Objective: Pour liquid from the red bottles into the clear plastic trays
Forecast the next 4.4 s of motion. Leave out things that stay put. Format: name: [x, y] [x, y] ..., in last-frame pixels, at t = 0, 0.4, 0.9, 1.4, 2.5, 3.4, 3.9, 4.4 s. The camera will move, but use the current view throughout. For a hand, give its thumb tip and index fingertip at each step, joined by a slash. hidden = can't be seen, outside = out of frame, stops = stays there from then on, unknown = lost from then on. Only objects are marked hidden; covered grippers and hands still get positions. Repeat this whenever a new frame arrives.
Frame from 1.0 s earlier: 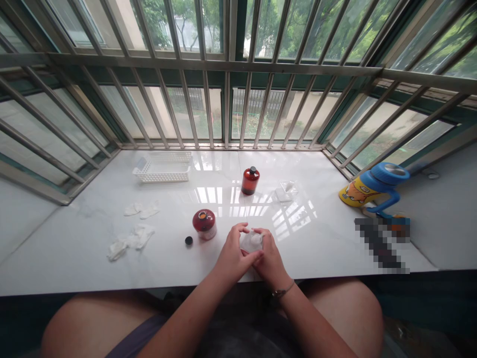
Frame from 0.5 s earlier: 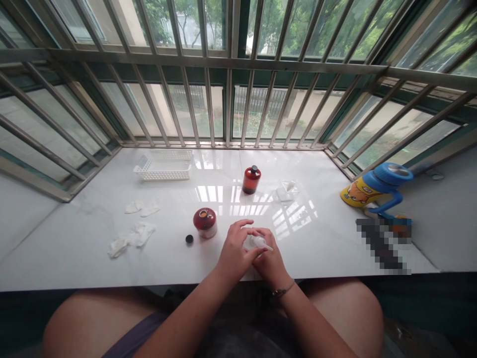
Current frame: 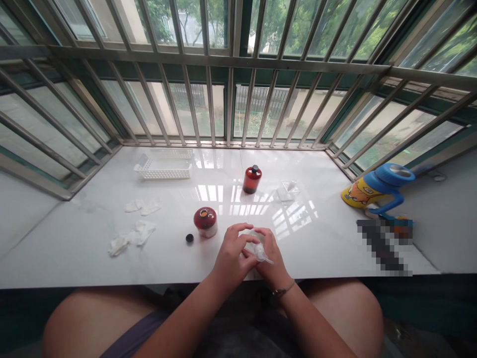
clear square container: [254, 242] [255, 243] [255, 243] [255, 243] [253, 243] [254, 245] [258, 243] [270, 238]
crumpled white tissue: [257, 250] [254, 255] [254, 256] [252, 255] [175, 261] [147, 241] [144, 238] [144, 238]
red bottle: [206, 222] [206, 222] [206, 222] [206, 222] [206, 222] [206, 222] [206, 220] [231, 234]
left hand: [257, 253]/[257, 245] [258, 257]/[255, 247] [259, 258]/[255, 249] [255, 255]/[253, 247] [185, 251]/[176, 245] [144, 247]/[149, 230] [216, 229]/[205, 207] [240, 245]/[231, 219]
right hand: [244, 247]/[255, 232] [245, 248]/[256, 232] [246, 248]/[255, 232] [246, 248]/[255, 231] [244, 248]/[257, 230] [247, 252]/[259, 235] [251, 252]/[264, 233] [262, 247]/[278, 227]

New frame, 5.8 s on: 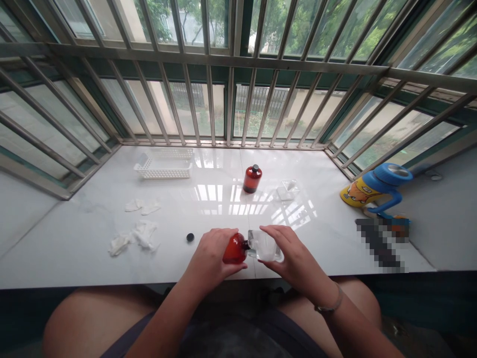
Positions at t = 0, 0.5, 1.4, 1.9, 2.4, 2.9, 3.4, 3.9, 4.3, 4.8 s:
right hand: [264, 255]/[259, 228] [270, 255]/[257, 227] [271, 254]/[257, 228] [271, 251]/[257, 227] [274, 251]/[258, 227] [274, 250]/[258, 227] [276, 250]/[257, 227] [275, 248]/[256, 226] stops

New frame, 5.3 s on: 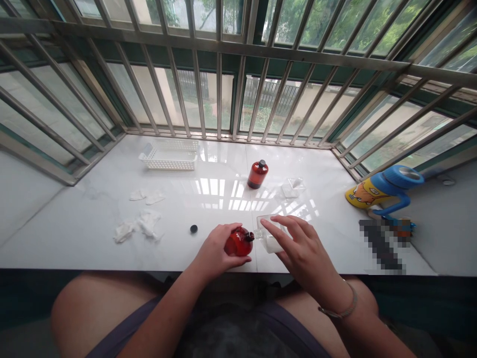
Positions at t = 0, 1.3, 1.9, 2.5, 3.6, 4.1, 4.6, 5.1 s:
clear square container: [271, 235] [272, 233] [269, 232] [265, 230] [261, 228] [260, 227] stops
right hand: [285, 241]/[262, 222] [283, 237]/[261, 221] [279, 235]/[258, 221] [275, 233]/[253, 222] [268, 232]/[249, 221] [265, 233]/[246, 222] stops

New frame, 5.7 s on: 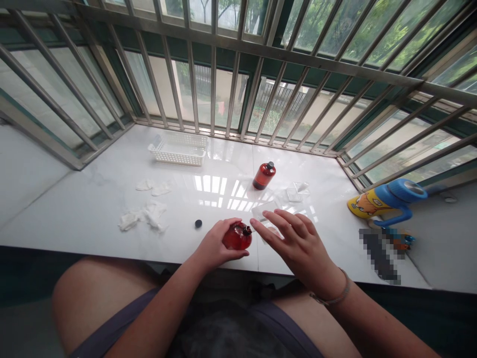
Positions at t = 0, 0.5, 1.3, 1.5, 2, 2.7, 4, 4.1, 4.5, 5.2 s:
right hand: [271, 233]/[253, 223] [272, 232]/[252, 224] [270, 234]/[250, 226] [269, 234]/[249, 226] [269, 234]/[249, 227] [268, 231]/[246, 225] [265, 241]/[269, 206] [265, 240]/[270, 203] [265, 236]/[269, 204] [263, 228]/[261, 202]

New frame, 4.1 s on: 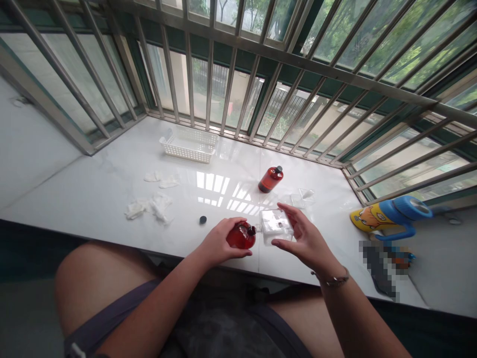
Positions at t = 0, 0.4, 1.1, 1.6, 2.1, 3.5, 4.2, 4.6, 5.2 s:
clear square container: [276, 225] [272, 225] [264, 224] [263, 223] [260, 223] [255, 225] [253, 224] [269, 228] [298, 239]
red bottle: [241, 236] [242, 235] [241, 235] [241, 235] [241, 236] [241, 235] [241, 235] [241, 235] [243, 226]
left hand: [251, 256]/[246, 221] [251, 256]/[246, 221] [251, 257]/[245, 220] [251, 256]/[246, 220] [250, 257]/[245, 221] [250, 256]/[246, 221] [250, 257]/[246, 221] [251, 257]/[246, 221] [254, 242]/[241, 213]
right hand: [272, 241]/[278, 206] [273, 237]/[277, 207] [271, 230]/[270, 203] [270, 227]/[269, 203] [267, 228]/[267, 202] [266, 230]/[267, 200] [264, 230]/[264, 200] [272, 229]/[274, 207] [292, 247]/[297, 233]

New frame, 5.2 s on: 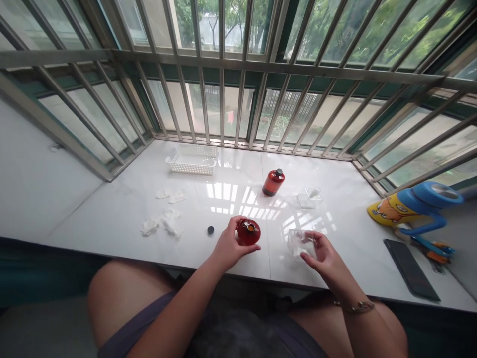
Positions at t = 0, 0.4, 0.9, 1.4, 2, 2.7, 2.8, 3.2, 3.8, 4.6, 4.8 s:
clear square container: [300, 242] [316, 241] stops
black bottle cap: [210, 230] [210, 229] [210, 229] [251, 239] [253, 226] stops
left hand: [261, 249]/[246, 220] [234, 244]/[227, 218] [209, 232]/[213, 221] [249, 236]/[240, 226] [251, 246]/[238, 211] [258, 240]/[254, 217] [257, 240]/[252, 217] [260, 241]/[251, 218] [261, 242]/[252, 218] [242, 243]/[238, 217] [182, 228]/[189, 222]
right hand: [301, 250]/[306, 236] [310, 251]/[319, 236] [310, 250]/[327, 225] [259, 260]/[263, 239] [255, 230]/[249, 218] [255, 229]/[249, 219] [254, 229]/[250, 220] [251, 234]/[257, 229] [258, 238]/[265, 227] [260, 235]/[266, 229] [281, 244]/[286, 240]

